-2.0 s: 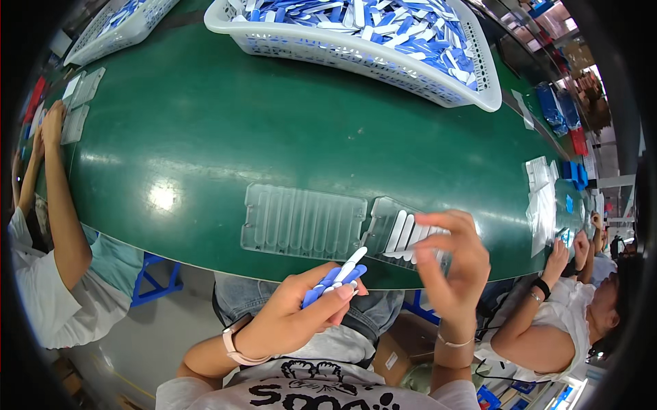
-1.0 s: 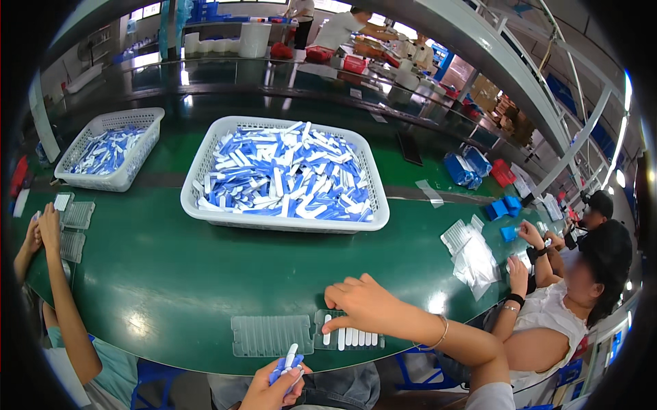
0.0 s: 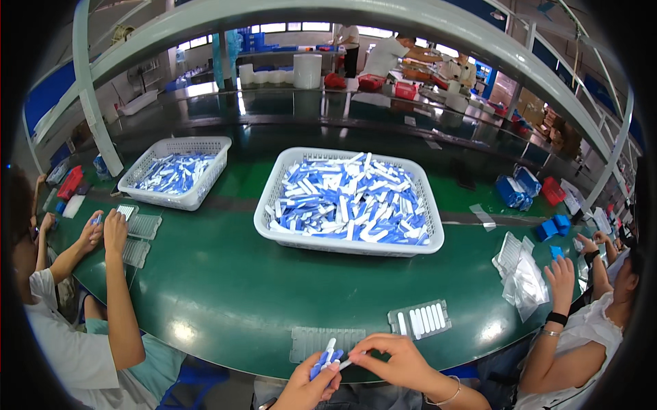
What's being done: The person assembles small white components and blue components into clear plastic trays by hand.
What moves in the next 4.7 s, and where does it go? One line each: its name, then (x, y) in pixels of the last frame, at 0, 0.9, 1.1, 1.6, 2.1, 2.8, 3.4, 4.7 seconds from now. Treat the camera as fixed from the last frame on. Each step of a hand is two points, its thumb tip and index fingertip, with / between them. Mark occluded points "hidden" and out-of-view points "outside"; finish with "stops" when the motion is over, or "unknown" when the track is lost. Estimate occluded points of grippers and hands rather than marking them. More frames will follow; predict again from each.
bunch of blue and white sticks: (326, 361) (321, 357) (306, 362) (303, 363) (310, 361) (318, 366) (309, 362) (275, 360)
blue and white stick: (348, 362) (380, 344) (380, 340) (356, 348) (355, 342) (352, 343) stops
blue and white stick: hidden hidden hidden hidden hidden (333, 360) (345, 344) (344, 344)
left hand: (338, 364)/(343, 367) (333, 363)/(340, 366) (319, 363)/(325, 367) (321, 365)/(328, 370) (320, 365)/(326, 369) (328, 365)/(342, 372) (316, 357)/(329, 365) (280, 355)/(296, 360)
right hand: (355, 359)/(353, 354) (363, 362)/(354, 357) (368, 343)/(366, 338) (354, 354)/(362, 323) (355, 350)/(362, 319) (339, 355)/(334, 357) (356, 334)/(348, 335) (344, 386)/(340, 378)

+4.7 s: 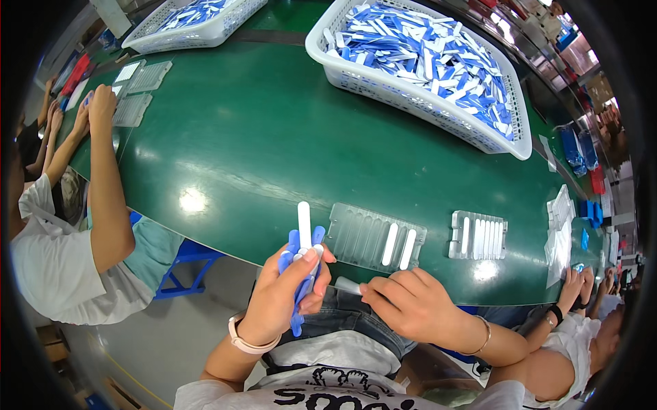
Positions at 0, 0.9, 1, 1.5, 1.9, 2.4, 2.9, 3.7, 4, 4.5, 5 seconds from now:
bunch of blue and white sticks: (303, 256) (320, 261) (323, 259) (323, 260) (322, 261) (321, 263) (298, 257) (287, 249) (293, 243) (251, 239) (261, 232)
clear plastic slotted tray: (477, 236) (477, 236) (477, 236) (477, 236) (477, 236) (477, 236) (477, 236) (477, 236) (479, 237) (495, 240) (524, 241)
blue and white stick: (390, 244) (390, 244) (392, 238) (403, 280) (401, 250) (400, 241) stops
blue and white stick: hidden (367, 269) (367, 269) (367, 269) (367, 269) (367, 269) (391, 244) (388, 248) stops
left hand: (312, 250)/(331, 259) (338, 260)/(343, 270) (339, 260)/(342, 271) (342, 262)/(341, 274) (341, 261)/(341, 270) (336, 261)/(334, 273) (320, 253)/(322, 258) (308, 244)/(312, 252) (312, 240)/(316, 248) (267, 229)/(273, 233) (276, 222)/(281, 227)
right hand: (377, 301)/(377, 291) (396, 237)/(402, 217) (400, 231)/(402, 218) (424, 292)/(414, 306) (412, 241)/(420, 233) (400, 279)/(394, 252) (398, 274)/(395, 265) (453, 286)/(476, 254) (449, 286)/(478, 250) (471, 264)/(506, 241) (403, 285)/(444, 230)

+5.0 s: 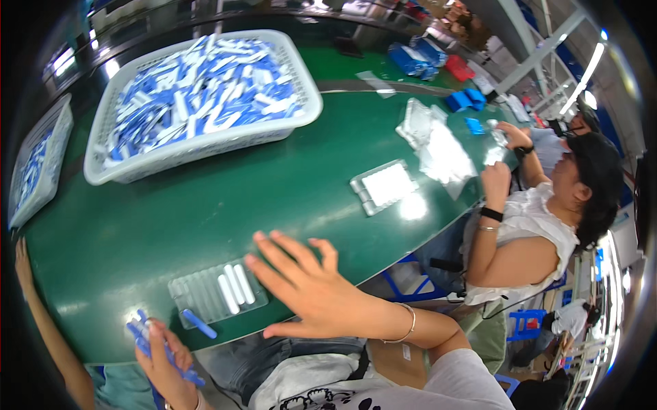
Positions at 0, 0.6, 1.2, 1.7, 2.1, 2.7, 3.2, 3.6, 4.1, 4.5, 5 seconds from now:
bunch of blue and white sticks: (146, 337) (177, 319) (192, 321) (201, 317) (200, 315) (203, 309) (207, 294) (221, 290) (243, 308) (205, 310) (209, 318)
blue and white stick: (234, 284) (234, 284) (234, 284) (234, 284) (234, 284) (288, 255) stops
blue and white stick: (200, 324) (200, 324) (275, 289) (268, 248) (278, 267) (279, 258) stops
blue and white stick: hidden hidden hidden hidden hidden hidden hidden hidden (242, 289) (264, 263) (263, 268)
left hand: (148, 325)/(157, 325) (186, 309)/(199, 313) (200, 313)/(220, 320) (206, 307)/(224, 314) (203, 304)/(222, 314) (207, 301)/(228, 307) (202, 279)/(224, 280) (222, 279)/(246, 282) (251, 299)/(272, 301) (213, 303)/(230, 311) (204, 311)/(231, 313)
right hand: (272, 314)/(268, 248) (301, 325)/(282, 303) (300, 281)/(291, 279) (276, 240)/(275, 234) (283, 258)/(280, 230) (293, 248)/(286, 231) (275, 398)/(231, 336) (269, 395)/(240, 342) (260, 290)/(246, 274) (293, 284)/(285, 281) (272, 325)/(266, 265)

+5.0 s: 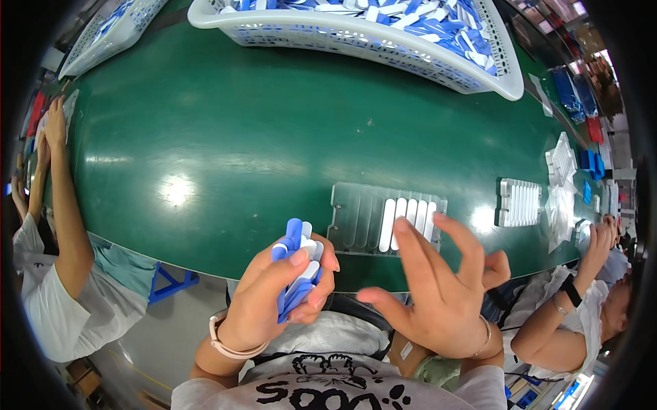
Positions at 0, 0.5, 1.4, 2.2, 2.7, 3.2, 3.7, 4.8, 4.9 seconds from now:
bunch of blue and white sticks: (297, 258) (316, 262) (339, 288) (305, 271) (278, 250) (286, 259) (289, 261) (292, 257) (294, 257)
blue and white stick: hidden hidden (366, 269) (369, 271) (388, 209) (374, 222) stops
blue and white stick: hidden hidden hidden hidden (347, 246) (356, 256) (367, 214) (360, 212) (360, 212)
left hand: (298, 248)/(328, 262) (331, 259)/(346, 267) (362, 289)/(372, 301) (348, 273)/(341, 280) (327, 259)/(325, 238) (332, 266)/(329, 248) (319, 273)/(325, 258) (321, 265)/(328, 283) (328, 269)/(331, 275)
right hand: (363, 293)/(403, 225) (389, 276)/(411, 235) (388, 269)/(384, 251) (397, 277)/(389, 264) (410, 193)/(410, 183) (381, 236)/(376, 198) (382, 211)/(392, 201) (376, 287)/(363, 303) (375, 286)/(362, 301)

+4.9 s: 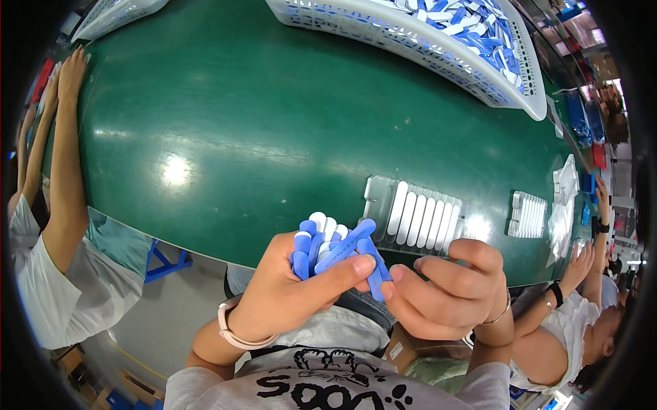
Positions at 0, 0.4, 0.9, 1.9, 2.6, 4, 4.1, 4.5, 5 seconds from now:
bunch of blue and white sticks: (327, 246) (307, 231) (304, 232) (316, 246) (287, 234) (244, 232) (232, 233) (207, 229) (260, 178)
clear plastic slotted tray: (413, 216) (413, 216) (413, 216) (413, 216) (402, 222) (508, 213) stops
clear plastic slotted tray: hidden hidden hidden hidden hidden (505, 200) (443, 209) (418, 192) (461, 190)
clear plastic slotted tray: hidden hidden hidden hidden hidden (596, 194) (596, 194) (596, 194) (559, 186)
blue and white stick: (375, 277) (367, 262) (383, 286) (385, 210) (374, 214) hidden hidden hidden hidden
left hand: (363, 260)/(361, 266) (348, 243)/(350, 251) (352, 244)/(351, 246) (361, 267)/(348, 272) (322, 251)/(314, 242) (261, 228)/(259, 239) (247, 223)/(250, 235) (239, 237)/(233, 233) (295, 174)/(289, 177)
right hand: (400, 280)/(391, 294) (389, 294)/(376, 301) (392, 296)/(378, 312) (394, 206)/(397, 171) (379, 249)/(383, 173) (451, 226)/(487, 119) (394, 235)/(407, 110) (404, 216)/(400, 163) (544, 191)/(554, 158)

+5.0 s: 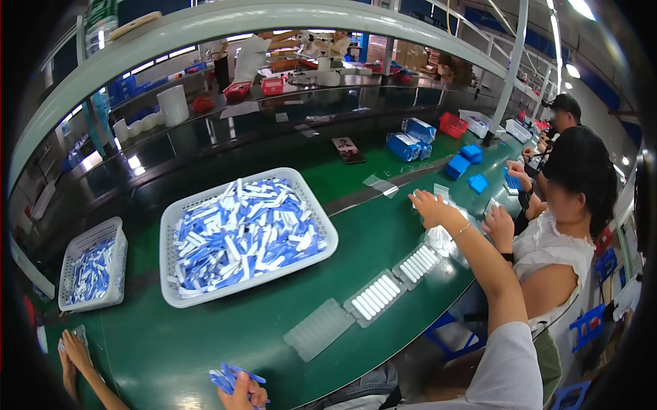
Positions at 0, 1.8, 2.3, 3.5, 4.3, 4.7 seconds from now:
bunch of blue and white sticks: (232, 380) (190, 382) hidden (299, 345) (322, 345) (315, 355)
clear plastic slotted tray: (427, 208) (215, 341) (251, 351) stops
blue and white stick: hidden hidden hidden (353, 325) (368, 316) (368, 316)
left hand: (243, 372)/(242, 374) (182, 367)/(193, 373) unknown
right hand: (427, 220)/(411, 195) (233, 359)/(185, 314) (283, 366)/(251, 327) (349, 331)/(345, 323) (357, 349)/(345, 344) (354, 310)/(349, 299)

